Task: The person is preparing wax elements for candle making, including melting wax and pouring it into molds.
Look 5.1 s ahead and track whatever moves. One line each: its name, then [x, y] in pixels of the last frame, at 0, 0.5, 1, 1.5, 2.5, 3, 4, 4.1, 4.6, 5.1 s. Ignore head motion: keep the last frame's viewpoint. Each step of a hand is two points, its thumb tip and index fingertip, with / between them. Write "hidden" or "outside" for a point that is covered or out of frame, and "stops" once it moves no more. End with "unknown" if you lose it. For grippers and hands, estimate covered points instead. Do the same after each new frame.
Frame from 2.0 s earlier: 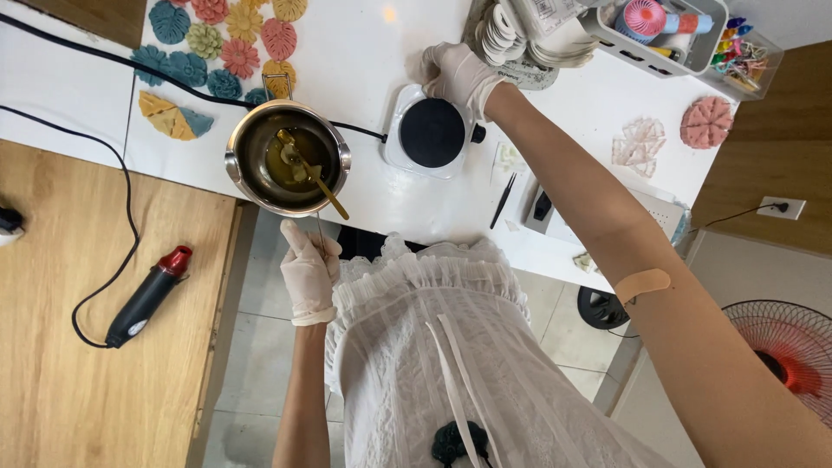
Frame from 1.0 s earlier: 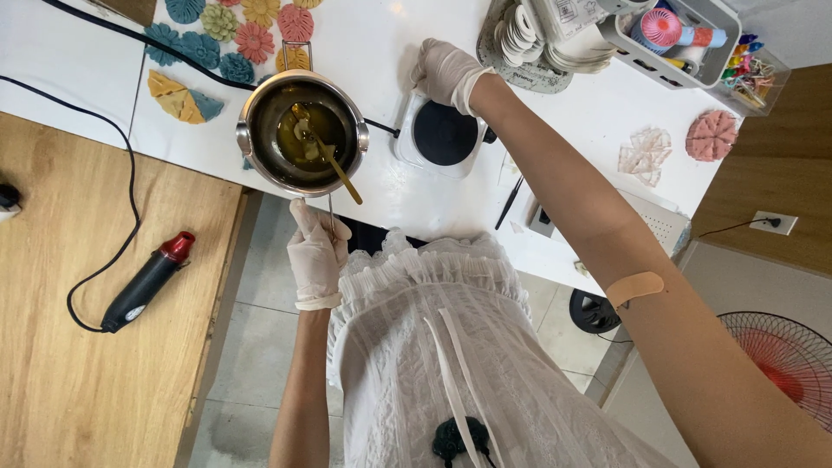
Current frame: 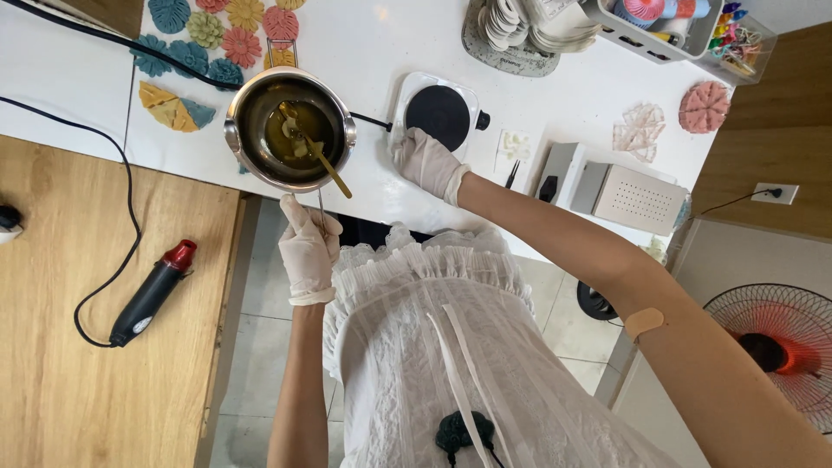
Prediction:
steel melting pot: [290, 130] [304, 124] [354, 119] [391, 125] [449, 130] stops
gold spoon: [321, 157] [321, 157] [321, 157] [321, 157] [321, 157] [321, 157] [321, 157] [449, 164] [447, 133] [460, 127]
crumpled white tissue: [398, 146] [384, 128] [436, 170] [492, 154] [532, 142] [524, 117] outside stops
left hand: [285, 197]/[332, 232] [294, 191]/[335, 228] [330, 182]/[362, 224] [359, 179]/[385, 222] [398, 169]/[418, 198] [351, 155]/[372, 172] [397, 176]/[402, 172] [409, 188]/[417, 178] [411, 171]/[429, 192] [411, 169]/[428, 194]
right hand: [409, 154]/[404, 146] [395, 139]/[393, 128] [446, 180]/[442, 169] [514, 166]/[509, 162] [547, 163]/[545, 150] [564, 123]/[565, 109] [459, 207]/[476, 139] [449, 215]/[456, 159] [476, 123]/[464, 125] [496, 113]/[486, 120]

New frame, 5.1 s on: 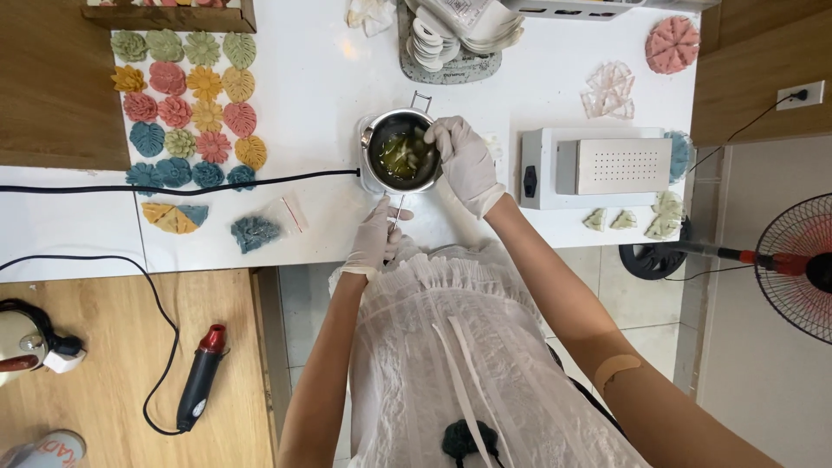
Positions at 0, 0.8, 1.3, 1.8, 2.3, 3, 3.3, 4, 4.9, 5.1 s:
steel melting pot: [404, 152] [403, 151] [402, 149] [400, 148] [402, 155] [417, 173] stops
gold spoon: [419, 147] [421, 147] [419, 155] [415, 144] [422, 142] [449, 185] stops
black tweezers: [496, 183] [496, 183] [496, 183] [496, 183] [496, 183] [496, 183] [504, 180] [512, 254] outside outside
left hand: [384, 199]/[407, 217] [381, 197]/[400, 223] [381, 195]/[399, 224] [378, 191]/[394, 221] [377, 191]/[394, 222] [357, 198]/[362, 216] [351, 207]/[345, 210] [482, 241]/[487, 233] outside outside
right hand: [439, 129]/[434, 137] [443, 124]/[439, 142] [436, 145]/[426, 163] [440, 137]/[426, 149] [447, 127]/[434, 139] [486, 207]/[491, 203] [489, 195]/[498, 194] [495, 254]/[484, 257] outside outside

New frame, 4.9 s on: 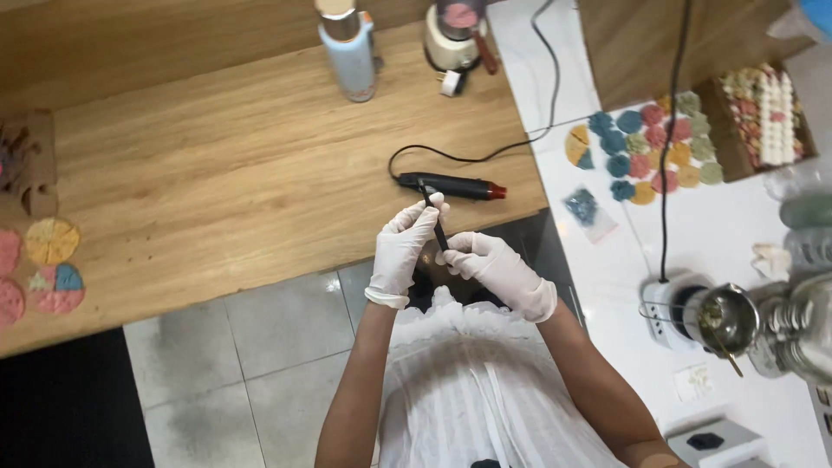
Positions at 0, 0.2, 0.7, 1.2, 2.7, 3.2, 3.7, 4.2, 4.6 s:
steel melting pot: [723, 320] [723, 320] [723, 320] [723, 320] [689, 259] [697, 259] [691, 259] [755, 329] [755, 329]
gold spoon: [728, 354] [728, 354] [728, 354] [728, 354] [731, 262] [746, 269] [737, 275] [744, 343] [744, 343]
black tweezers: [434, 218] [386, 233] [473, 237] [686, 347] [656, 330] stops
left hand: [431, 211]/[436, 199] [379, 216]/[383, 203] [465, 217]/[473, 216] [626, 242]/[624, 233] [625, 250]/[616, 269] [633, 247]/[625, 268] [626, 250]/[617, 266] [685, 253]/[685, 234] [778, 398]/[780, 374]
right hand: [449, 255]/[441, 258] [410, 260]/[408, 271] [475, 275]/[472, 277] [661, 352]/[655, 363] [754, 284]/[733, 281] [777, 291]/[749, 287] [758, 297]/[743, 287] outside outside

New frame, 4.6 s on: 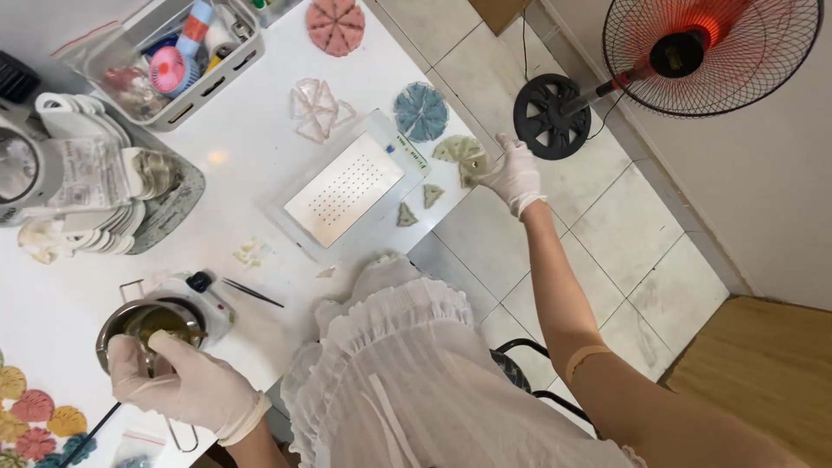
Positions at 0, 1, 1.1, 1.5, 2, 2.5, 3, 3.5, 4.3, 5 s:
steel melting pot: [150, 335] [150, 335] [150, 335] [150, 335] [150, 335] [150, 335] [150, 335] [84, 352] [252, 252] [237, 236]
gold spoon: [139, 323] [139, 323] [139, 323] [139, 323] [139, 323] [139, 323] [139, 323] [139, 323] [289, 221] [308, 202]
pale green triangular mold: [477, 165] [477, 165] [477, 165] [477, 165] [455, 135] [473, 130] [317, 160] [294, 215] stops
left hand: [157, 340]/[128, 343] [200, 338]/[168, 343] [201, 348]/[170, 354] [219, 361]/[195, 367] [225, 369]/[200, 366] [204, 396]/[180, 396] [49, 431]/[99, 407] [98, 400]/[158, 394] [266, 324]/[318, 334] [257, 308]/[303, 317]
right hand: [476, 178]/[500, 135] [469, 155]/[474, 130] [475, 158]/[475, 136] [464, 127]/[466, 112] [464, 135]/[474, 147] [476, 126]/[494, 139] [326, 151]/[321, 145] [275, 211]/[261, 183] [311, 227]/[292, 217] [336, 203]/[324, 211]

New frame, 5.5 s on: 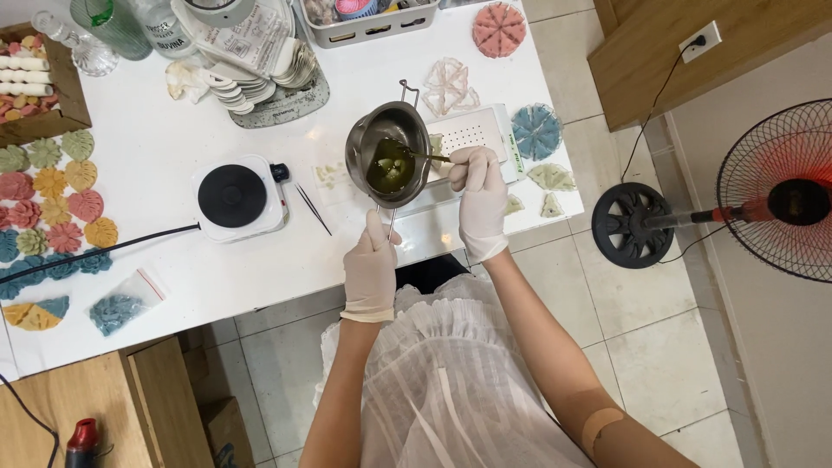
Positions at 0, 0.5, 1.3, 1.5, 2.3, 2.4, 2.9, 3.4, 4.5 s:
gold spoon: [424, 155] [431, 152] [456, 141] [459, 140] [434, 140] [431, 139] [425, 143] [454, 140] [433, 138]
left hand: [375, 220]/[396, 244] [381, 224]/[393, 231] [369, 206]/[390, 239] [368, 206]/[388, 237] [368, 202]/[389, 236] stops
right hand: [475, 156]/[456, 160] [489, 148]/[469, 152] [517, 138]/[496, 142] [518, 136]/[497, 142] [491, 138]/[471, 144] [482, 138]/[463, 144] [480, 138]/[461, 145] [514, 136]/[493, 140] [489, 133]/[469, 139]

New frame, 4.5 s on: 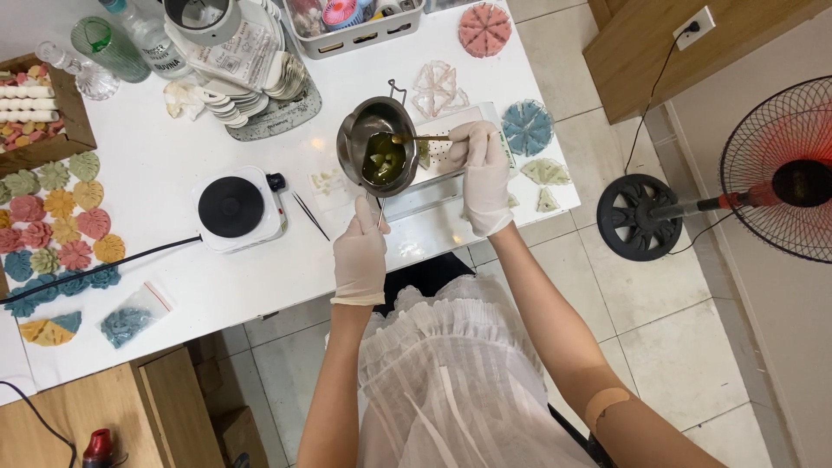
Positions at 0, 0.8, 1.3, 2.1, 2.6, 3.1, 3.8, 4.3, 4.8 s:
gold spoon: [426, 138] [433, 139] [455, 136] [441, 134] [418, 148] [440, 137] [452, 141] [431, 136] [423, 144]
right hand: [478, 130]/[458, 137] [490, 130]/[471, 137] [513, 131]/[493, 137] [488, 129]/[470, 137] [463, 134]/[448, 144] [498, 126]/[480, 133] [491, 136]/[478, 143] [481, 124]/[464, 134] [475, 132]/[457, 140]

